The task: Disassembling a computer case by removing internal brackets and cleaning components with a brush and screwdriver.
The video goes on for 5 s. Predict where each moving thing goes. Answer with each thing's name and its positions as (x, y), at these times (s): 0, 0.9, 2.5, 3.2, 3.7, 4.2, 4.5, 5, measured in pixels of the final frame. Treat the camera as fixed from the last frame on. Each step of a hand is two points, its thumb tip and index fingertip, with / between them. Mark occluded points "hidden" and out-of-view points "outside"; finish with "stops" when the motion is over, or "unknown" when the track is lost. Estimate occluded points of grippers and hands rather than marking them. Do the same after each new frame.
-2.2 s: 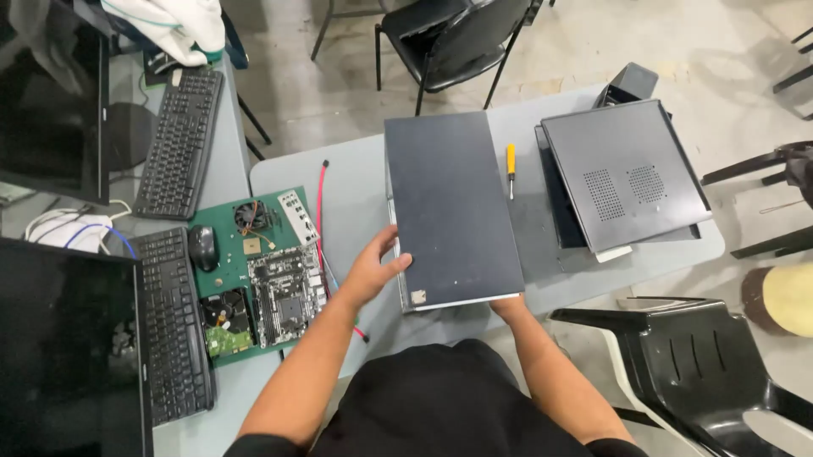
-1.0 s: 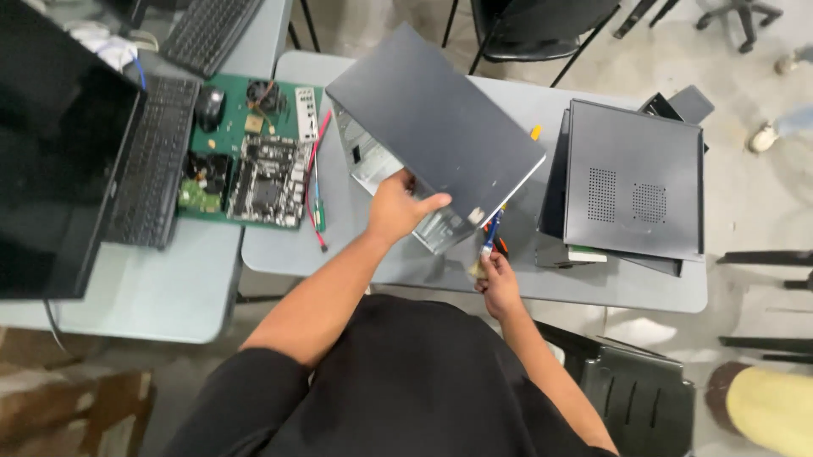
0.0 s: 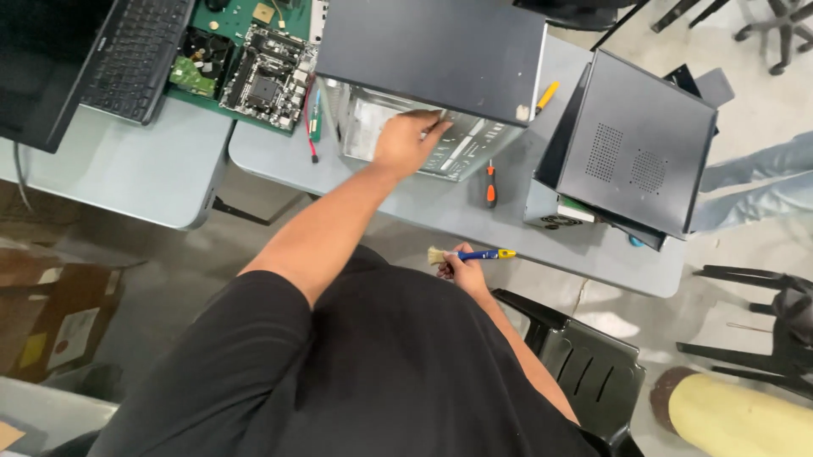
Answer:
computer case with black front panel: (426, 83) (460, 88) (460, 88) (460, 88) (460, 88) (460, 88) (460, 88) (458, 101)
blue paintbrush with yellow tip: (473, 255) (499, 193) (517, 178) (504, 186) (496, 178) (478, 222) (484, 262) (495, 275)
left hand: (445, 125)/(442, 120) (391, 26)/(390, 5) unknown
right hand: (444, 254)/(448, 254) (487, 175)/(493, 158) (510, 154)/(525, 135) (497, 165)/(506, 144) (484, 157)/(495, 142) (460, 211)/(459, 216) (468, 253)/(464, 260) (481, 264)/(475, 266)

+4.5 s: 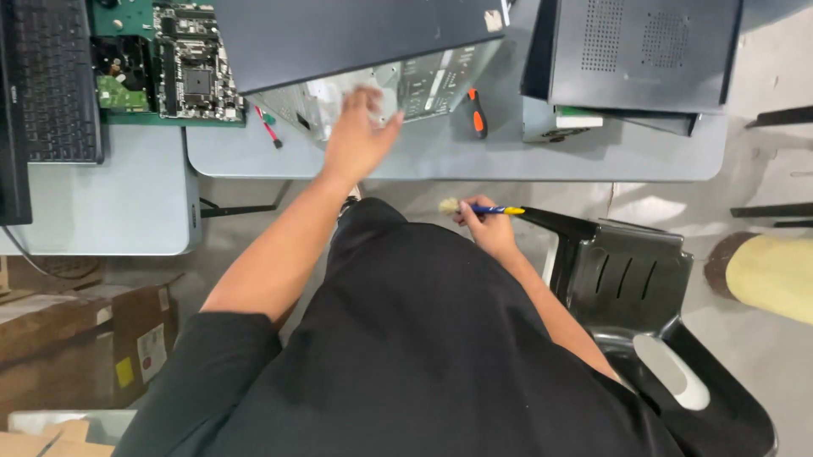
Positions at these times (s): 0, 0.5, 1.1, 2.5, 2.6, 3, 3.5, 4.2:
computer case with black front panel: (368, 53) (378, 54) (358, 30) (352, 63) (357, 68) (358, 63) (363, 64) (348, 39)
blue paintbrush with yellow tip: (483, 208) (498, 218) (494, 208) (491, 207) (491, 206) (482, 202) (492, 177) (492, 190)
left hand: (403, 116)/(386, 106) (425, 75)/(412, 71) (420, 79)/(393, 104) (352, 12)/(355, 31) (349, 12)/(349, 33) (336, 5)/(344, 26) (355, 130)/(349, 132) (365, 116)/(330, 111)
right hand: (462, 204)/(462, 210) (479, 212)/(475, 213) (476, 202)/(473, 198) (475, 199)/(471, 204) (474, 198)/(470, 202) (465, 194)/(461, 198) (475, 170)/(461, 184) (473, 178)/(463, 181)

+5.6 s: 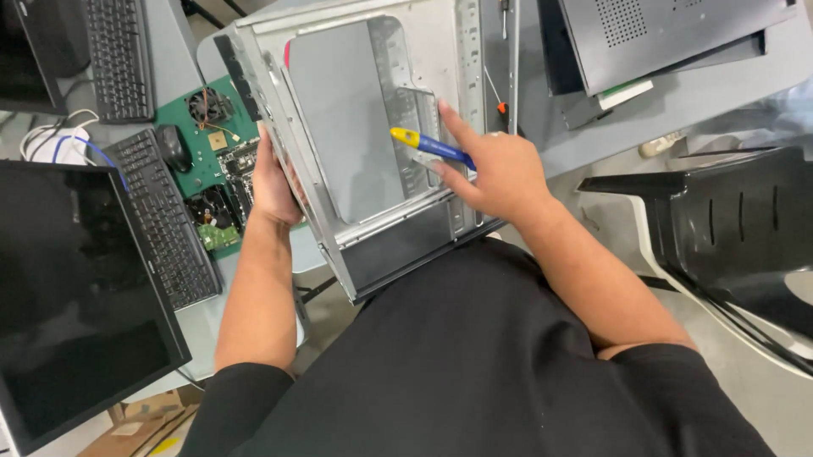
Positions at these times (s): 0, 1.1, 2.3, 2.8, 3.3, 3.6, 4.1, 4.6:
computer case with black front panel: (381, 133) (401, 132) (381, 124) (380, 116) (388, 122) (387, 135) (382, 126) (385, 96)
blue paintbrush with yellow tip: (445, 151) (443, 144) (296, 123) (333, 98) (473, 83) (529, 86) (513, 69) (539, 16)
left hand: (265, 127)/(294, 166) (280, 109)/(308, 151) (245, 115)/(271, 153) (253, 71)/(291, 105) (256, 104)/(284, 146) (268, 134)/(298, 148) (273, 140)/(304, 145) (283, 135)/(303, 142)
right hand: (439, 175)/(441, 113) (447, 160)/(449, 96) (316, 135)/(277, 78) (316, 116)/(318, 131) (436, 103)/(422, 106) (516, 89)/(501, 103) (500, 77)/(495, 73) (521, 23)/(491, 29)

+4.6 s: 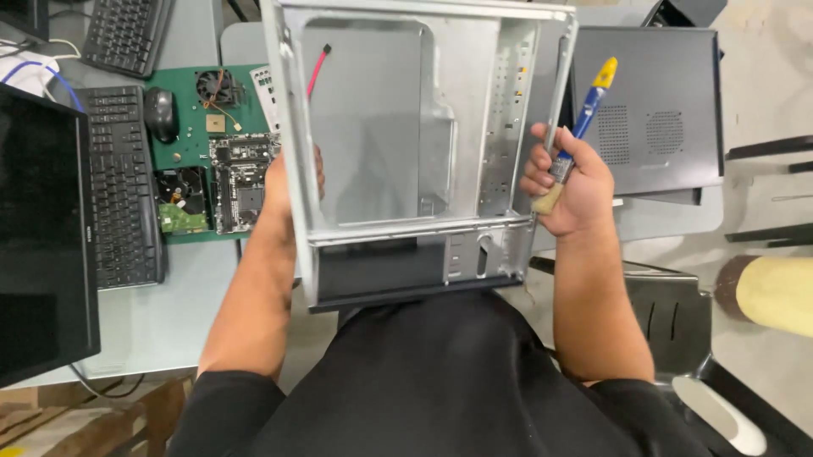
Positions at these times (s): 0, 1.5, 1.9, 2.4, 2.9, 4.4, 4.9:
computer case with black front panel: (419, 146) (369, 151) (378, 166) (376, 134) (357, 152) (374, 133) (419, 179)
blue paintbrush with yellow tip: (578, 133) (485, 164) (456, 207) (444, 238) (485, 216) (463, 20) (509, 128)
left hand: (305, 147)/(321, 159) (197, 131)/(252, 100) (293, 59)/(319, 64) outside/(315, 6) (268, 38)/(272, 67) (312, 193)/(320, 183) (341, 160)/(346, 163)
right hand: (563, 133)/(536, 128) (467, 185)/(460, 175) (446, 222)/(460, 222) (438, 229)/(432, 230) (476, 232)/(464, 236) (460, 27)/(451, 70) (500, 127)/(503, 149)

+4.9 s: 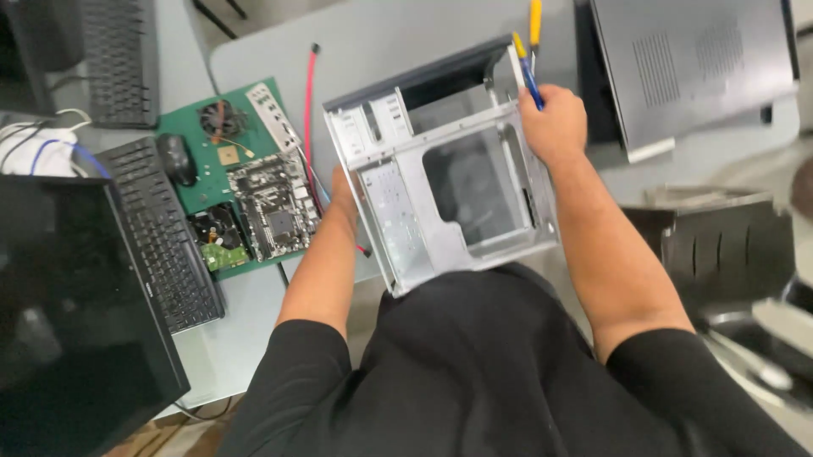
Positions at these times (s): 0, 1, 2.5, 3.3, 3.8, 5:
blue paintbrush with yellow tip: (531, 86) (561, 145) (563, 129) stops
yellow-handled screwdriver: (535, 36) (535, 36) (619, 15) (503, 215) (495, 216) (492, 212)
long screwdriver with green and blue handle: hidden (340, 217) (340, 217) (340, 217) (324, 195) (301, 254)
left hand: (356, 160)/(363, 161) (443, 225)/(429, 190) (462, 223)/(449, 211) (377, 281)/(380, 271) (357, 219)/(331, 214) (286, 272)/(281, 259)
right hand: (522, 91)/(529, 115) (547, 165)/(569, 144) (552, 147)/(514, 185) (499, 225)/(487, 222) (491, 226)/(479, 220) (498, 206)/(485, 196)

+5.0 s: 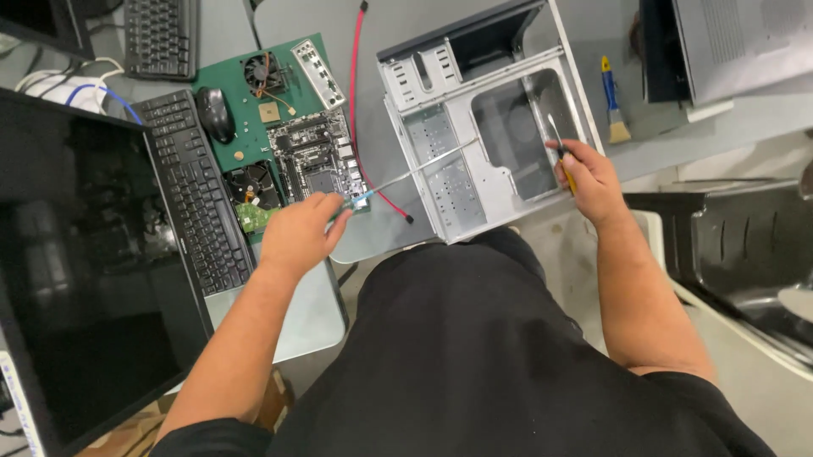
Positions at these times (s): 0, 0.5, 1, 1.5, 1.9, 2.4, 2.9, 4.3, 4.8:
computer case with black front panel: (489, 121) (495, 125) (488, 110) (489, 106) (477, 91) (477, 91) (477, 91) (492, 75) (494, 80)
yellow-handled screwdriver: (563, 159) (542, 181) (570, 118) (577, 148) (603, 129) (582, 139) (622, 131) stops
long screwdriver with green and blue handle: (368, 193) (372, 189) (415, 226) (424, 216) (438, 218) (478, 227) (531, 216) (570, 201) (568, 203)
left hand: (346, 216)/(338, 205) (351, 206)/(347, 197) (405, 250)/(402, 260) (410, 243)/(413, 246) (424, 244)/(432, 248) (467, 251)/(474, 253) (525, 238)/(532, 239) (487, 128)/(478, 112) (512, 102)/(510, 98)
right hand: (566, 157)/(551, 147) (526, 183)/(554, 193) (564, 118)/(578, 132) (556, 160)/(587, 132) (580, 129)/(580, 137) (561, 149)/(577, 132) (558, 229)/(554, 237) (576, 233)/(560, 217) (568, 231)/(554, 227)

